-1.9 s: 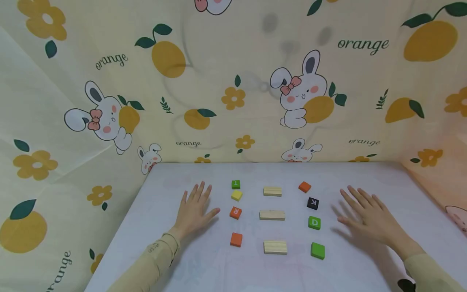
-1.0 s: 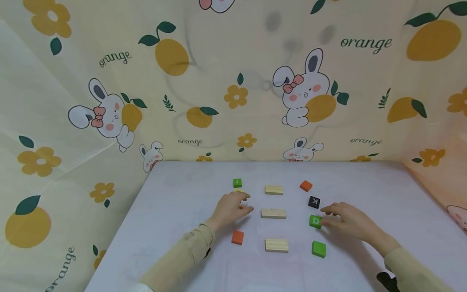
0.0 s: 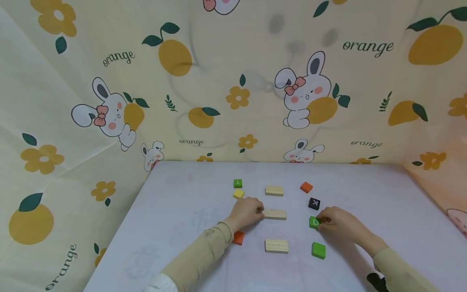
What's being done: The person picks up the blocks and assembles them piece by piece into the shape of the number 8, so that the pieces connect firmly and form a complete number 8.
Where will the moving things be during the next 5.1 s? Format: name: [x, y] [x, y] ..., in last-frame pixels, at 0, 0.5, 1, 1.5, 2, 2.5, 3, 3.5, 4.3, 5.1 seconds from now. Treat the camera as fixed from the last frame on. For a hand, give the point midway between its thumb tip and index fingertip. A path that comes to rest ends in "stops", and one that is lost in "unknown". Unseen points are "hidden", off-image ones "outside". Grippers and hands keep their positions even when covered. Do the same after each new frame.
green block with letter D: [314, 222] [310, 222] [301, 222] [293, 223] stops
black block with letter K: [314, 204] [314, 204] [314, 204] [314, 204] [314, 204] [314, 204] [314, 204] [313, 203] [313, 203] [304, 204]
right hand: [321, 225] [318, 225] [308, 224] [300, 224] [299, 224] [298, 223] [298, 219] [316, 204] [322, 205] [311, 205]

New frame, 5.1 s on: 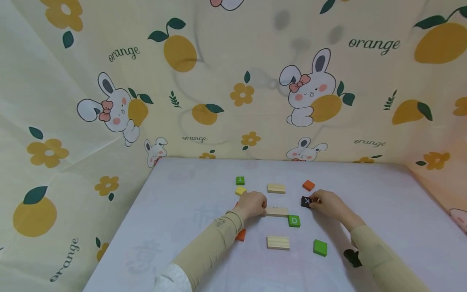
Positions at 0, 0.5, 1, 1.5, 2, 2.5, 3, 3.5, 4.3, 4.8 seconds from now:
black block with letter K: [306, 202] [295, 203] stops
yellow square block: [241, 191] [241, 191] [241, 191] [241, 191] [241, 191] [241, 191] [242, 191] [242, 191] [244, 193] [252, 198]
left hand: [269, 212] [269, 212] [269, 211] [269, 212] [269, 211] [268, 207] [253, 193] [243, 189] [246, 194] [253, 200]
right hand: [313, 203] [302, 203] [298, 204] stops

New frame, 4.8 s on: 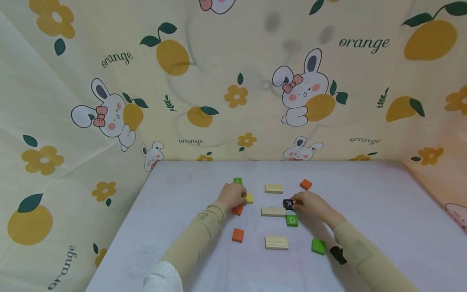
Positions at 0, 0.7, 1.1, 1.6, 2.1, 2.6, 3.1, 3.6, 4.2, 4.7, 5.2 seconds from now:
yellow square block: [249, 199] [256, 202] stops
plain orange square block: [238, 235] [238, 235] [238, 235] [238, 235] [238, 235] [238, 235] [238, 235] [239, 236] [247, 229] [254, 222] [256, 219]
left hand: [250, 200] [257, 204] [259, 203] [259, 203] [260, 203] [259, 207] [245, 229] [240, 236] [248, 229] [255, 223] [257, 221]

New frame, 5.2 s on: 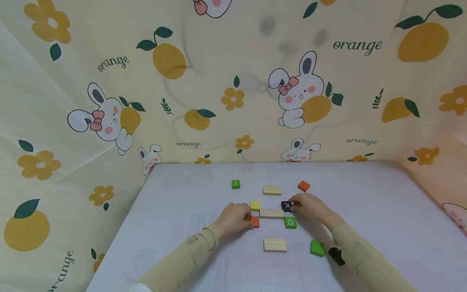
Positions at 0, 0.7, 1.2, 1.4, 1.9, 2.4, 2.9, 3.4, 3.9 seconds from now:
right hand: [294, 206] [294, 206] [293, 206] [293, 206] [293, 206] [293, 206] [297, 207] [307, 218] [316, 239]

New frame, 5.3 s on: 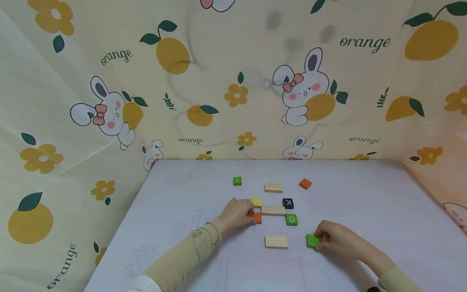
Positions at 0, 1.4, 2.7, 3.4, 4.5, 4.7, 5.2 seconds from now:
plain green square block: [312, 241] [293, 232] stops
left hand: [258, 219] [257, 219] [258, 218] [255, 215] [239, 207] [239, 209] [241, 217]
right hand: [318, 244] [299, 235] stops

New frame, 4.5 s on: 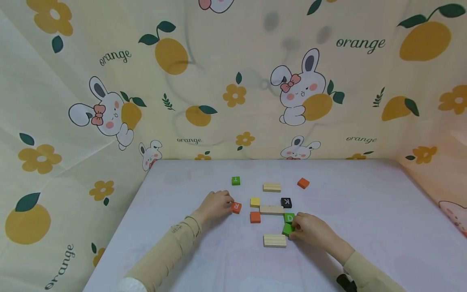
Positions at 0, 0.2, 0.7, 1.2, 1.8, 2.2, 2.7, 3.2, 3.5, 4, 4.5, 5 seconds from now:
orange block with letter R: [236, 208] [236, 208] [238, 215] [245, 225] [255, 229] [257, 228] stops
left hand: [237, 207] [237, 208] [239, 216] [246, 227] [255, 232] stops
right hand: [296, 234] [296, 234] [296, 234] [295, 234] [295, 234] [295, 234] [295, 234] [295, 234] [295, 233] [295, 234] [290, 235] [283, 243]

